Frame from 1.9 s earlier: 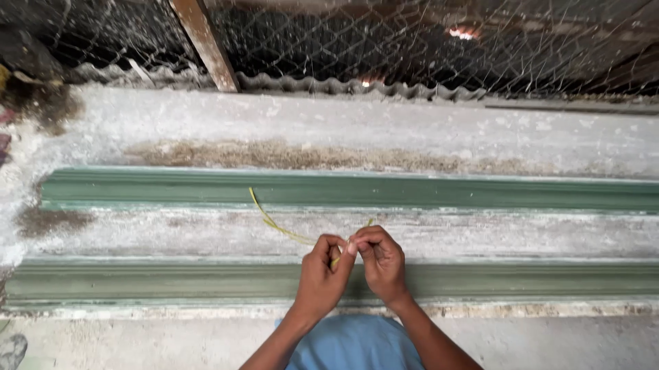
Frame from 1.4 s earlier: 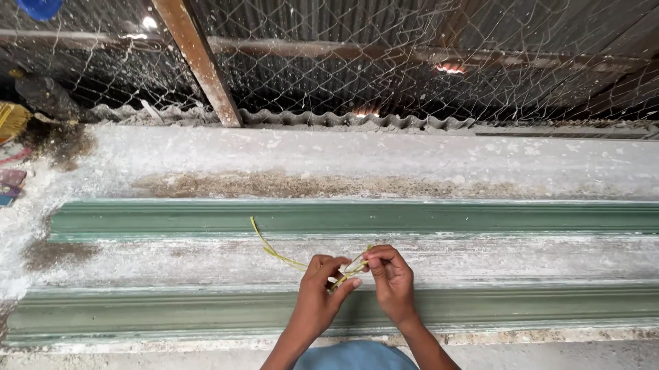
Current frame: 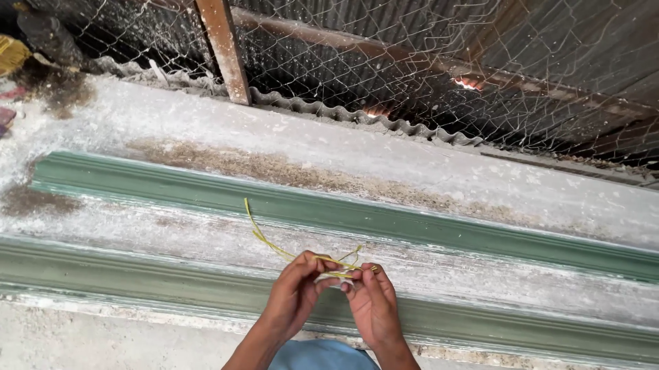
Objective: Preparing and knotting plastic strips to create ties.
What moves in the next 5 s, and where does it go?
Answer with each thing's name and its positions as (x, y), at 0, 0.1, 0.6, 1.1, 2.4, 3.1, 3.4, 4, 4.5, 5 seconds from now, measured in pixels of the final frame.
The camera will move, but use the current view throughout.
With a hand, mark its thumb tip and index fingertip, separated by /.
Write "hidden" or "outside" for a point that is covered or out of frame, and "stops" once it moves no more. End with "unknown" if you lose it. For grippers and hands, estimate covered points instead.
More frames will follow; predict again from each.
yellow plastic strip: (338, 269) (339, 270) (307, 277) (298, 271) (274, 244) (398, 269) (412, 283) (380, 261) (343, 265) (333, 264)
left hand: (312, 260)/(316, 268) (325, 282)/(340, 281) (299, 257)/(308, 249) (296, 307)/(294, 308) (252, 238)/(257, 246) (373, 265)/(382, 276) (416, 302)/(414, 307) (355, 254)/(362, 261) (336, 242)/(333, 242) (306, 260)/(309, 252)
right hand: (369, 274)/(364, 266) (369, 272)/(361, 263) (315, 303)/(325, 302) (323, 260)/(328, 260) (303, 253)/(308, 255) (415, 268)/(419, 268) (417, 268)/(418, 269) (398, 256)/(399, 258) (349, 277)/(354, 277) (362, 256)/(359, 256)

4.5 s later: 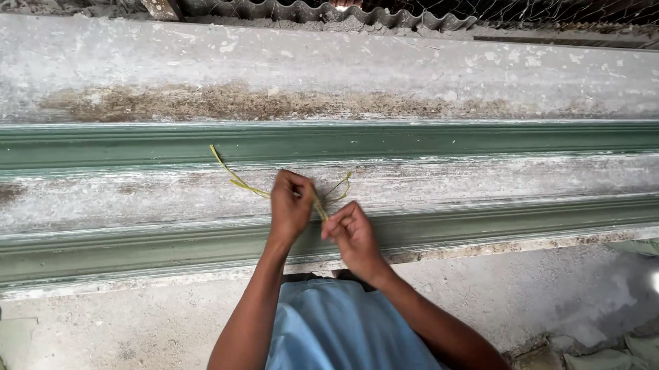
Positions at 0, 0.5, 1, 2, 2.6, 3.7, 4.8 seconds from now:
yellow plastic strip: (320, 210) (312, 203) (324, 194) (307, 200) stops
yellow plastic strip: (259, 192) (259, 192) (233, 191) (314, 269) (310, 204) (290, 223) (305, 197)
left hand: (310, 183)/(306, 184) (283, 203)/(285, 195) (269, 205)/(274, 206) (291, 277)/(318, 273) (294, 226)/(297, 242) (260, 218)/(268, 221) (293, 251)/(298, 230)
right hand: (328, 221)/(334, 219) (343, 186)/(339, 186) (346, 181)/(346, 177) (343, 184)/(331, 194) (325, 190)/(305, 181) (308, 231)/(297, 230) (303, 216)/(294, 209)

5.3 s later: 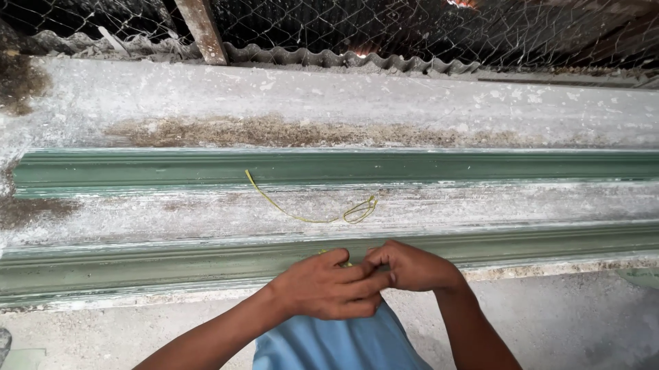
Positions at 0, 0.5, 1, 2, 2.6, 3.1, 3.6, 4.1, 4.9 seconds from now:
yellow plastic strip: (348, 264) (353, 255) (360, 245) (361, 229) (351, 234) (350, 224) (345, 238) (360, 229) (369, 247)
left hand: (372, 291)/(372, 294) (365, 249)/(372, 248) (356, 233)/(359, 233) (353, 239)/(360, 228) (348, 238)/(354, 239) (352, 228)/(354, 227) (353, 234)/(352, 239) (350, 242)/(349, 240) (341, 243)/(333, 266)
right hand: (382, 292)/(374, 286) (366, 249)/(376, 248) (358, 241)/(370, 233) (363, 234)/(369, 232) (355, 236)/(352, 227) (356, 231)/(357, 227) (364, 226)/(362, 227) (381, 222)/(380, 215) (393, 250)/(395, 253)

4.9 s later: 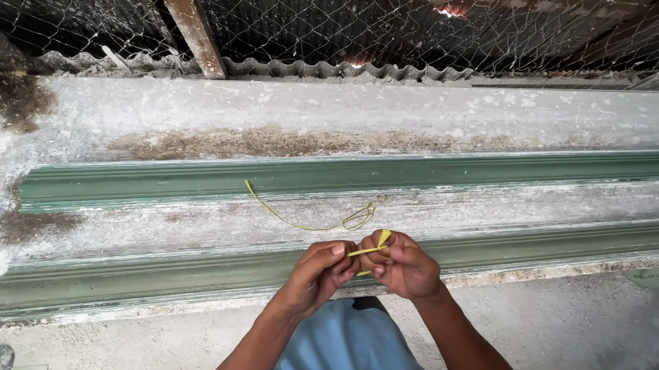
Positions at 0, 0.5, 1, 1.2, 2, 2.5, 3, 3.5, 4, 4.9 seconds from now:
yellow plastic strip: (367, 251) (352, 226) (329, 248) (349, 234) (350, 236) (364, 232) (349, 241) (368, 240) (349, 237) (364, 216)
left hand: (339, 247)/(332, 270) (320, 238)/(331, 249) (318, 215)/(324, 207) (321, 237)/(331, 241) (331, 236)/(342, 234) (355, 245)/(349, 250) (334, 232)/(327, 224) (364, 256)/(359, 256) (335, 243)/(329, 234) (335, 239)/(332, 236)
right hand: (391, 254)/(393, 256) (382, 221)/(376, 217) (343, 275)/(355, 269) (380, 236)/(386, 235) (380, 235)/(385, 233) (380, 230)/(385, 233) (369, 243)/(373, 243) (379, 228)/(380, 231) (369, 232)/(367, 233) (389, 223)/(383, 223)

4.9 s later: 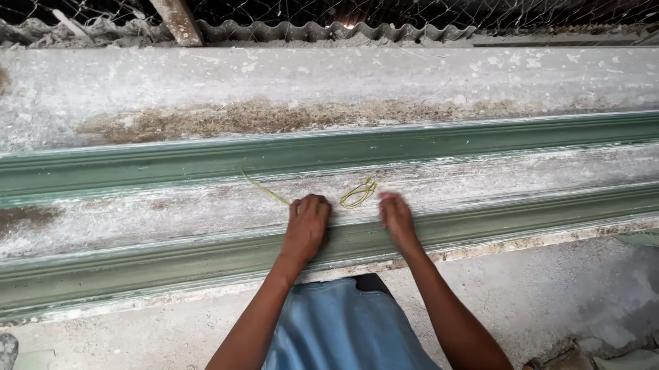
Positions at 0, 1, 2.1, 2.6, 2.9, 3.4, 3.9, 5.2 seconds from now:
yellow plastic strip: (285, 201) (359, 210) (352, 223) (388, 211) (374, 223) (357, 231) (376, 211) (365, 224)
left hand: (331, 217)/(328, 214) (353, 210)/(357, 215) (331, 220)/(336, 220) (273, 169)/(253, 122) (324, 215)/(333, 176) (332, 237)/(338, 218) (351, 220)/(355, 220) (352, 251)/(368, 239)
right hand: (386, 196)/(380, 196) (367, 194)/(361, 198) (351, 224)/(358, 215) (383, 203)/(385, 195) (368, 216)/(367, 210) (362, 235)/(363, 220) (354, 215)/(339, 218) (364, 240)/(360, 237)

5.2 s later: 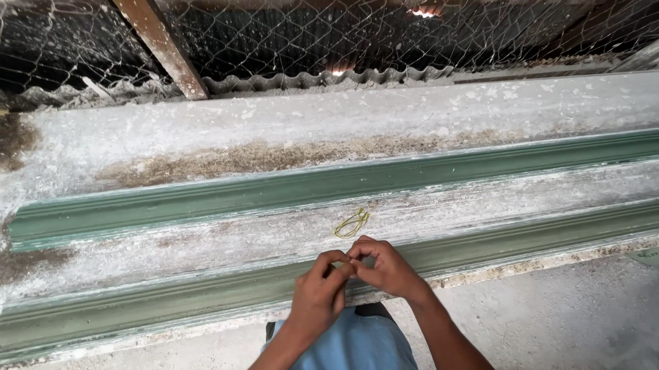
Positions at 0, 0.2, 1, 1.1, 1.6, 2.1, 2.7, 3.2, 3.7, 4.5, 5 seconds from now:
yellow plastic strip: (346, 252) (345, 254) (347, 243) (348, 237) (350, 241) (348, 236) (347, 244) (352, 239) (357, 228) (347, 230) (353, 242)
left hand: (340, 281)/(354, 268) (340, 259)/(345, 259) (336, 241)/(344, 243) (343, 247)/(346, 237) (347, 247)/(351, 242) (346, 242)/(348, 243) (356, 246)/(356, 245) (359, 250)/(355, 227) (345, 240)/(349, 239) (335, 240)/(341, 226) (357, 260)/(373, 256)
right hand: (353, 270)/(350, 267) (348, 260)/(350, 255) (350, 243)/(360, 243) (350, 239)/(359, 240) (352, 239)/(351, 230) (351, 247)/(351, 237) (359, 240)/(358, 233) (371, 234)/(372, 226) (356, 237)/(350, 236) (368, 229)/(359, 225) (377, 224)/(373, 223)

